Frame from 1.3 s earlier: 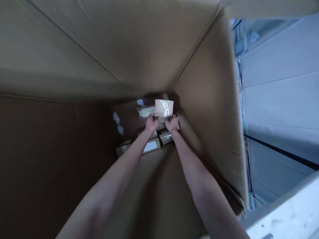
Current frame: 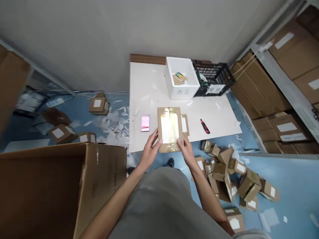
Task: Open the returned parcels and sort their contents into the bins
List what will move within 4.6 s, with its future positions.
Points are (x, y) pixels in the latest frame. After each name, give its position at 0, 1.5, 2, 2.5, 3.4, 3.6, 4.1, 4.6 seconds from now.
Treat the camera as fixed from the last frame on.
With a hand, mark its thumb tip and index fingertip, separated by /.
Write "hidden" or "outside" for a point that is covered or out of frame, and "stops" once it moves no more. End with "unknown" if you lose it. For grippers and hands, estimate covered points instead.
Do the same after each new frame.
taped cardboard parcel with white label: (170, 129) (169, 121) (178, 104) (184, 102) (178, 117) (174, 125) stops
taped cardboard parcel with white label: hidden (184, 118) (190, 101) (196, 100) stops
taped cardboard parcel with white label: (184, 125) (196, 120) (200, 102) (205, 101) stops
left hand: (161, 139)/(158, 128) (170, 127)/(164, 124) (180, 109)/(174, 108) (187, 106)/(180, 106) (171, 123)/(167, 125) (165, 128)/(162, 129) (162, 129)/(162, 129) (166, 134)/(164, 132)
right hand: (176, 139)/(174, 130) (201, 122)/(198, 122) (205, 103)/(201, 103) (210, 103)/(206, 102) (188, 112)/(185, 110) (185, 122)/(183, 122) (187, 124)/(185, 124) (184, 129)/(183, 127)

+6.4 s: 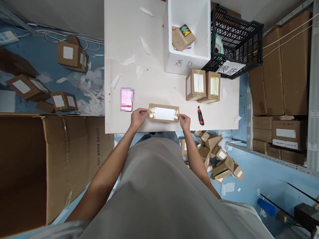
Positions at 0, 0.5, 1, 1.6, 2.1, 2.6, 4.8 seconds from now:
taped cardboard parcel with white label: (163, 113) (175, 116) (167, 113) (147, 113) (152, 112) (168, 111) (167, 109)
left hand: (149, 111)/(148, 111) (177, 124)/(179, 118) (156, 115)/(155, 115) (130, 120)/(132, 121) (138, 120)/(139, 120) (154, 113)/(154, 112) (201, 92)/(194, 88)
right hand: (177, 113)/(176, 115) (189, 114)/(185, 118) (181, 113)/(180, 115) (140, 118)/(141, 118) (150, 116)/(151, 118) (183, 111)/(182, 113) unknown

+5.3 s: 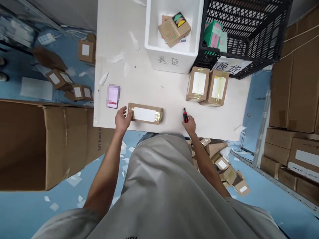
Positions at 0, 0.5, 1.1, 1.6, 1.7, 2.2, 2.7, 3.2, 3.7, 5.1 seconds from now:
taped cardboard parcel with white label: (145, 114) (148, 115) (150, 115) (149, 115) (149, 115) (149, 114) (152, 115) (153, 116) (153, 116) (159, 113)
red and black utility knife: (185, 117) (169, 119) (138, 118) (138, 117) (137, 117) (152, 117) (163, 119) (173, 120) (175, 121) (168, 118)
left hand: (131, 110)/(128, 106) (133, 116)/(135, 110) (136, 117)/(138, 111) (137, 118)/(139, 111) (137, 118)/(139, 111) (136, 116)/(138, 110) (148, 115)/(142, 106) (152, 115)/(143, 104) (152, 115)/(145, 105) (148, 107)/(149, 105)
right hand: (184, 122)/(187, 116) (168, 119)/(169, 116) (137, 119)/(139, 111) (137, 117)/(140, 111) (138, 116)/(140, 111) (152, 116)/(153, 114) (164, 118)/(163, 120) (174, 121)/(172, 122) (173, 122)/(174, 120) (167, 118)/(167, 111)

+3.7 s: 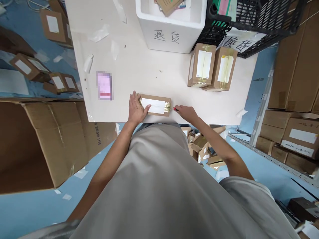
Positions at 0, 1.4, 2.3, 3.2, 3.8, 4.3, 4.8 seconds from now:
taped cardboard parcel with white label: (154, 106) (161, 102) (160, 102) (161, 104) (163, 104) (159, 102) (159, 102)
red and black utility knife: (178, 110) (173, 106) (153, 110) (150, 117) (181, 114) (176, 107) (175, 105)
left hand: (153, 105)/(143, 93) (149, 96)/(149, 93) (151, 96)/(150, 94) (149, 96)/(150, 96) (164, 103)/(167, 98) (173, 106)/(174, 100) (171, 105)/(173, 99)
right hand: (176, 110)/(176, 109) (171, 107)/(170, 99) (149, 110)/(152, 107) (151, 119)/(150, 121) (178, 114)/(177, 113) (175, 107)/(174, 105) (175, 106)/(175, 104)

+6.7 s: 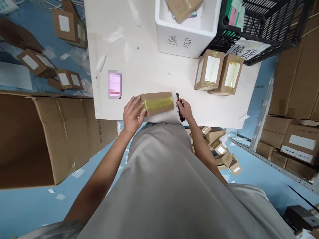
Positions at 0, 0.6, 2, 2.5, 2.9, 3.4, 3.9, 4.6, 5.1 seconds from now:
taped cardboard parcel with white label: (157, 104) (163, 105) (164, 106) (163, 105) (159, 105) (165, 102) (164, 104) (165, 105) (166, 107)
red and black utility knife: (180, 108) (183, 111) (189, 109) (187, 109) (181, 109) (184, 104) (175, 108) (154, 109) (152, 113)
left hand: (147, 109)/(146, 102) (151, 106)/(149, 100) (150, 107)/(151, 100) (151, 106)/(149, 100) (145, 106)/(143, 99) (150, 108)/(150, 101) (152, 96)/(154, 94) (155, 98)/(155, 96) (155, 99)/(156, 98)
right hand: (177, 100)/(176, 103) (181, 109)/(180, 109) (185, 109)/(183, 109) (185, 109)/(184, 109) (180, 109)/(178, 109) (181, 105)/(179, 103) (175, 108)/(174, 104) (152, 109)/(155, 110) (153, 117)/(154, 119)

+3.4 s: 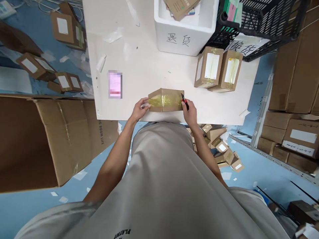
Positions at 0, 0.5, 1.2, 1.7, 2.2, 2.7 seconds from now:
red and black utility knife: (185, 102) (176, 105) (156, 107) (154, 111) (153, 117) (186, 111)
left hand: (151, 106)/(150, 100) (153, 94)/(154, 92) (156, 96)/(156, 94) (155, 97)/(157, 96) (155, 96)/(157, 95) (166, 100)/(168, 95)
right hand: (182, 102)/(179, 101) (176, 106)/(175, 102) (153, 107)/(156, 108) (155, 115)/(156, 117) (152, 121)/(152, 123) (184, 112)/(183, 110)

